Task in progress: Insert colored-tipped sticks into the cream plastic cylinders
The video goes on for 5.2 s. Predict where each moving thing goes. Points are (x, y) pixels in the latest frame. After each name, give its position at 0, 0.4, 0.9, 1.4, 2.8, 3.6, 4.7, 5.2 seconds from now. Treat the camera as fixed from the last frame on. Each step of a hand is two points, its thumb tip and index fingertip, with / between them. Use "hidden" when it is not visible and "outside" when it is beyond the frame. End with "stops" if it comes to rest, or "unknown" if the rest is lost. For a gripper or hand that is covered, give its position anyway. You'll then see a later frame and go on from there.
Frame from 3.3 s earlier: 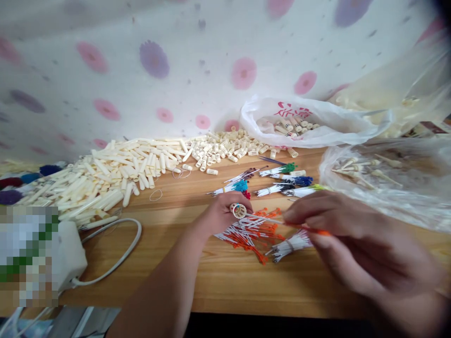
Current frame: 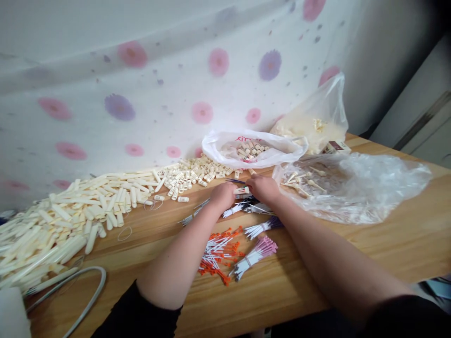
cream slotted plastic cylinder: (240, 191) (225, 181) (203, 219) (202, 226) (212, 219) (207, 210) (241, 188) (234, 189)
green-tipped stick: hidden hidden (220, 213) (248, 216) (208, 221) (203, 213) hidden hidden
left hand: (234, 194)/(238, 195) (227, 188)/(230, 186) (217, 217)/(217, 221) (213, 219)/(214, 220) (212, 221)/(211, 210) (205, 214)/(205, 210) (241, 197)/(238, 194) (240, 197)/(237, 197)
right hand: (250, 185)/(249, 187) (256, 180)/(254, 184) (223, 216)/(218, 211) (245, 219)/(239, 219) (218, 219)/(215, 225) (240, 188)/(239, 190) (248, 190)/(249, 192) (252, 187)/(250, 190)

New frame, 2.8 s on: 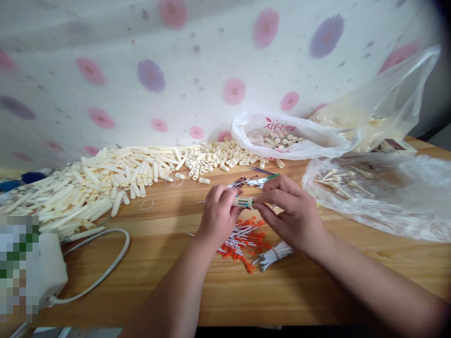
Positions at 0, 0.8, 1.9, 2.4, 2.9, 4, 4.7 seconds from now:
cream slotted plastic cylinder: (243, 202) (235, 193) (269, 177) (262, 177) (233, 194) (234, 209) (238, 204)
green-tipped stick: (243, 203) (230, 195) hidden hidden hidden hidden hidden
blue-tipped stick: hidden hidden hidden hidden (246, 212) (270, 216) (245, 205)
left hand: (245, 203)/(242, 193) (232, 196)/(233, 192) (269, 186)/(265, 183) (269, 186)/(264, 185) (249, 200)/(248, 206) (245, 203)/(246, 206) (242, 202)/(243, 193)
right hand: (260, 202)/(256, 207) (276, 175)/(273, 177) (278, 180)/(277, 182) (285, 176)/(282, 179) (254, 200)/(241, 188) (287, 227)/(274, 231) (259, 210)/(249, 208)

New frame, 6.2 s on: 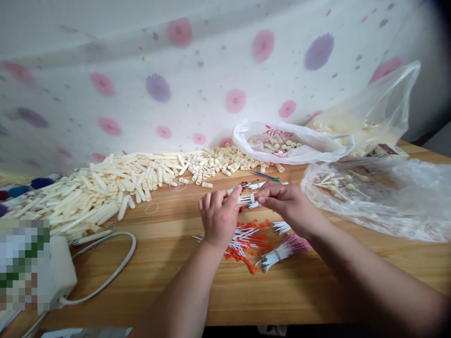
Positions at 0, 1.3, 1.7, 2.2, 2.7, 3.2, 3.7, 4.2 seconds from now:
cream slotted plastic cylinder: (249, 200) (263, 198) (266, 201) (263, 198) (254, 198) (257, 199) (263, 211) (268, 213)
black-tipped stick: hidden hidden hidden hidden (282, 201) (284, 209) (291, 210) (300, 211)
left hand: (242, 201)/(240, 187) (257, 204)/(258, 199) (254, 204)/(261, 198) (272, 208)/(271, 209) (274, 207)/(275, 208) (282, 210)/(280, 219) (273, 208)/(271, 211) (278, 210)/(275, 207)
right hand: (256, 199)/(255, 204) (288, 194)/(282, 196) (289, 193)/(286, 196) (280, 204)/(274, 205) (287, 201)/(283, 197) (289, 210)/(286, 208) unknown

